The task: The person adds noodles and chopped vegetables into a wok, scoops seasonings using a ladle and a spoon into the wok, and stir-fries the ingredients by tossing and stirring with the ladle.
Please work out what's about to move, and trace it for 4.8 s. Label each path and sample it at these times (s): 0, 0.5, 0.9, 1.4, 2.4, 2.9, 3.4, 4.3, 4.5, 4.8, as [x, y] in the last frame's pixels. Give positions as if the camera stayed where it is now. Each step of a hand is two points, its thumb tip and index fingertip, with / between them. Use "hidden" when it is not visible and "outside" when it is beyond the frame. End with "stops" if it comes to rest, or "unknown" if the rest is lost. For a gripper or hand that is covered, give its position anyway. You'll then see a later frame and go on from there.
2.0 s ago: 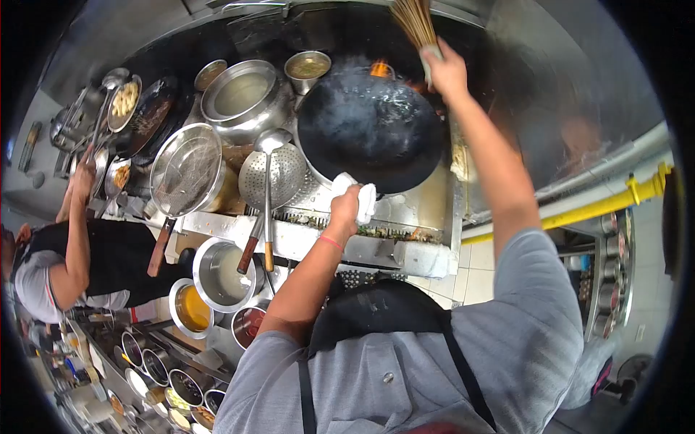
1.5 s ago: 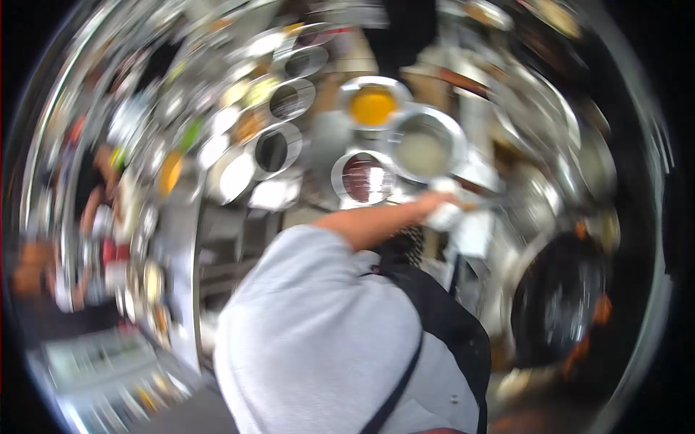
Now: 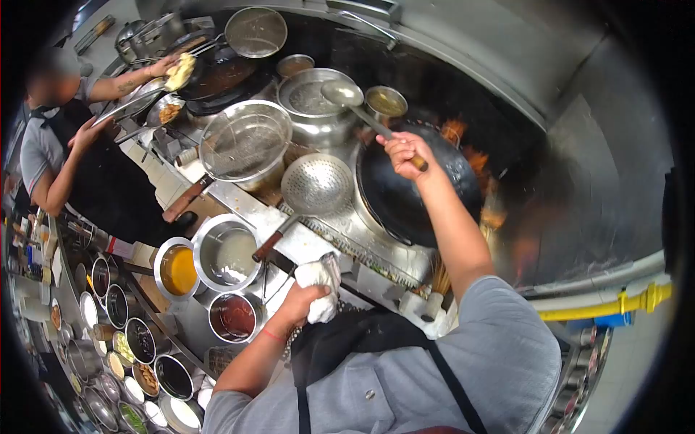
white folded towel: [319, 286] [332, 290] [310, 255] [313, 247] [301, 292] hidden hidden hidden hidden hidden
long steel ladle with wooden handle: [371, 122] [443, 201] [344, 103] [376, 132] [418, 248] [431, 296] [481, 252] [480, 239] [466, 251] [432, 430]
steel noodle bowl: hidden hidden hidden hidden outside outside [428, 227] [401, 188] [356, 272] outside
pale yellow noodles: hidden hidden hidden hidden outside outside [443, 239] [465, 220] [437, 228] [395, 424]
left hand: [327, 289]/[331, 276] [345, 291]/[348, 278] [315, 252]/[312, 249] [323, 248]/[301, 238] outside outside [394, 227]/[392, 228] [380, 196]/[378, 201] [335, 291]/[337, 287] outside
right hand: [395, 131]/[382, 135] [461, 229]/[458, 230] [357, 136]/[362, 140] [408, 147]/[389, 149] [388, 297]/[391, 275] [428, 308]/[450, 287] [469, 280]/[468, 275] [482, 271]/[484, 258] [477, 280]/[479, 264] outside

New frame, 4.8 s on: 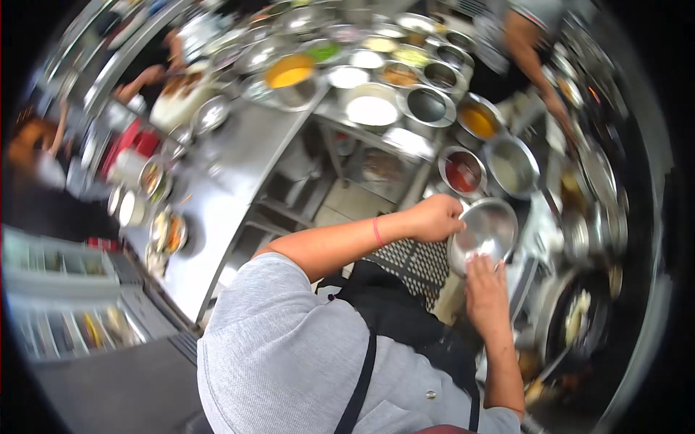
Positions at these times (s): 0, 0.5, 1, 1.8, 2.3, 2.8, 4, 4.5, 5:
long steel ladle with wooden handle: [556, 360] hidden hidden hidden hidden hidden [592, 334] [631, 230] [639, 243]
steel noodle bowl: [482, 235] [180, 185] [175, 140] [176, 143] [176, 143] [176, 143] hidden hidden hidden
steel bowl of pale meat pieces: [162, 231] [162, 231] [162, 231] [199, 181] [204, 174] [204, 174] hidden hidden hidden
steel bowl of chopped carrots and vegetables: [176, 233] [176, 233] [176, 233] [221, 190] [228, 188] [228, 188] hidden hidden hidden
perforated steel skimmer with wooden handle: [581, 236] [581, 236] [581, 236] [581, 236] [581, 236] [581, 236] [581, 236] [583, 232] [596, 233]
left hand: [462, 225]/[454, 225] [156, 195]/[161, 200] [169, 151]/[175, 155] [190, 198]/[192, 200] [158, 229]/[151, 234] [258, 233]/[255, 238] [552, 262]/[552, 255] [564, 202]/[554, 212] [585, 234]/[583, 233]
right hand: [480, 285]/[477, 265] [339, 210]/[334, 205] [535, 273]/[543, 270] [380, 223]/[379, 207] [379, 249]/[382, 234] [362, 256]/[366, 241] [565, 358]/[569, 360] [614, 246]/[613, 250] [625, 262]/[621, 257]

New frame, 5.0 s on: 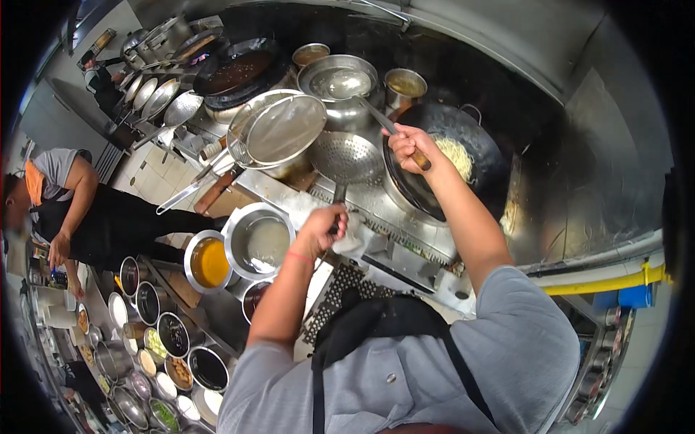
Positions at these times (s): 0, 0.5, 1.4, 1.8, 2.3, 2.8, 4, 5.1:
white folded towel: [350, 235] [350, 235] [350, 235] [350, 235] [354, 231] [355, 339] [338, 358] [401, 373]
long steel ladle with wooden handle: [378, 116] [403, 117] [371, 6] [424, 48] [472, 179] [475, 197] [478, 196] [479, 210]
perforated steel skimmer with wooden handle: [345, 158] [349, 162] [337, 161] [339, 170] [343, 173] stops
steel swivel faucet spout: [382, 10] [382, 10] outside [374, 23] [385, 26] [385, 26] [385, 26] hidden
left hand: [344, 206]/[343, 214] [342, 221]/[340, 229] [321, 222]/[320, 228] [315, 222]/[303, 210] [359, 242]/[345, 229] [352, 329]/[357, 307] [337, 354]/[345, 339] [359, 373]/[388, 351]
right hand: [396, 123]/[386, 129] [433, 170]/[434, 146] [393, 24]/[394, 24] [467, 97]/[463, 70] [484, 219]/[481, 215] [494, 238]/[491, 227] [497, 244]/[498, 231] [407, 371]/[396, 359]

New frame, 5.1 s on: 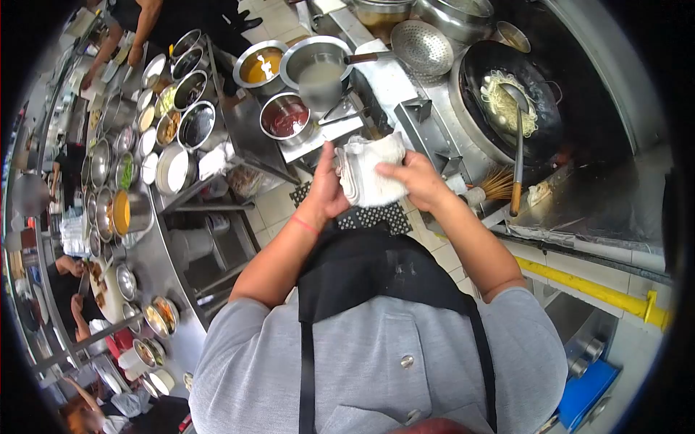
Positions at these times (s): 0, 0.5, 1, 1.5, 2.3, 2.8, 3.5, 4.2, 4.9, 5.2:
white folded towel: [371, 171] [327, 194] [293, 219] [317, 229] [329, 228] [400, 178] [464, 105] [478, 96] [469, 115] [475, 119]
long steel ladle with wooden handle: [519, 143] [519, 143] [519, 143] [519, 143] [519, 143] [519, 143] [519, 143] [518, 130] [544, 136] [524, 126]
left hand: [333, 141]/[373, 148] [301, 176]/[317, 168] [246, 220]/[281, 216] [265, 221]/[281, 217] [308, 225]/[329, 218] [403, 155]/[417, 165] [452, 99]/[456, 103] [480, 73]/[491, 95] [479, 106]/[485, 113] [484, 108]/[486, 115]
right hand: [380, 166]/[377, 156] [335, 193]/[336, 177] [328, 176]/[327, 168] [375, 186]/[386, 190] [348, 213]/[359, 199] [420, 174]/[421, 154] [477, 108]/[473, 106] [512, 157]/[522, 159] [537, 155]/[542, 155] [522, 137]/[524, 138]

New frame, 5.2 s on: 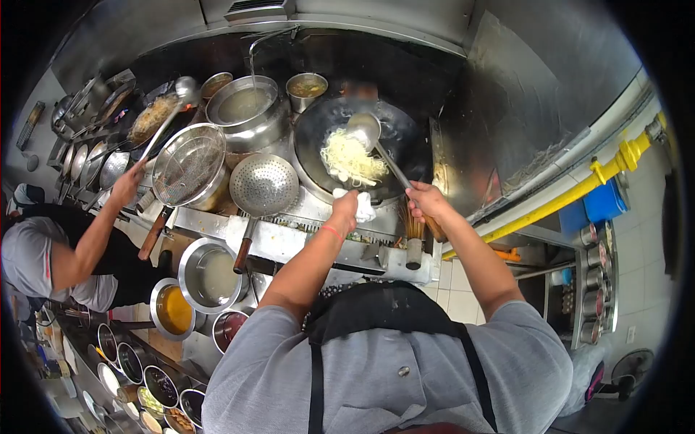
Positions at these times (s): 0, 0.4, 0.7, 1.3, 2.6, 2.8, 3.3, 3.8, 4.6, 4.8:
white folded towel: [357, 205] [355, 202] [359, 204] [355, 202] [303, 248] [306, 244] [318, 248] [316, 252] [319, 247] [321, 245]
long steel ladle with wooden handle: [391, 165] [391, 161] [387, 165] [382, 167] [385, 166] [385, 167] [402, 166] [386, 180] [385, 170] [379, 169]
left hand: [354, 190]/[360, 191] [353, 188]/[358, 190] [355, 189]/[358, 191] [353, 189]/[357, 191] [296, 229]/[314, 223] [304, 235]/[321, 229] [320, 242]/[328, 242] [318, 242]/[327, 247] [324, 238]/[329, 240] [325, 234]/[332, 240]
right hand: [406, 188]/[405, 181] [402, 183]/[403, 174] [400, 188]/[400, 182] [396, 204]/[398, 191] [415, 202]/[411, 181] [408, 204]/[407, 182] [407, 195]/[410, 182] [398, 199]/[399, 191] [392, 196]/[391, 186] [390, 200]/[392, 186]

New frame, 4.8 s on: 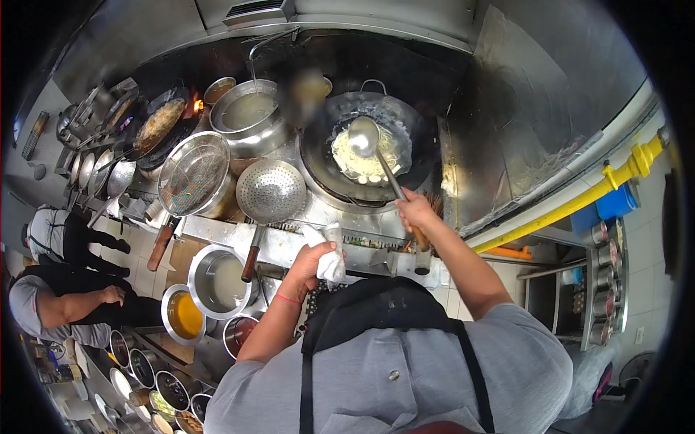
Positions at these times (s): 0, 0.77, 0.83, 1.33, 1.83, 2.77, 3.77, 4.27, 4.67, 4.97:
white folded towel: [327, 255] [366, 212] [359, 213] [351, 205] [353, 205] [306, 347] [303, 371] [302, 381] [311, 386] [310, 386]
long steel ladle with wooden handle: [387, 174] [403, 177] [409, 172] [390, 181] [385, 188] [379, 199] stops
left hand: [331, 245]/[339, 249] [361, 196]/[370, 197] [356, 198]/[364, 198] [352, 190]/[360, 194] [352, 189]/[360, 192] [310, 347]/[306, 343] [137, 383]/[132, 368] [311, 387]/[303, 388] [320, 386]/[310, 389] [313, 385]/[305, 386]
right hand: [397, 206]/[400, 191] [414, 221]/[419, 201] [423, 220]/[429, 201] [406, 221]/[411, 202] [400, 223]/[405, 201] [433, 342]/[434, 335] [438, 370]/[436, 375] [442, 375]/[440, 372] [449, 349]/[450, 351] [445, 361]/[444, 361]

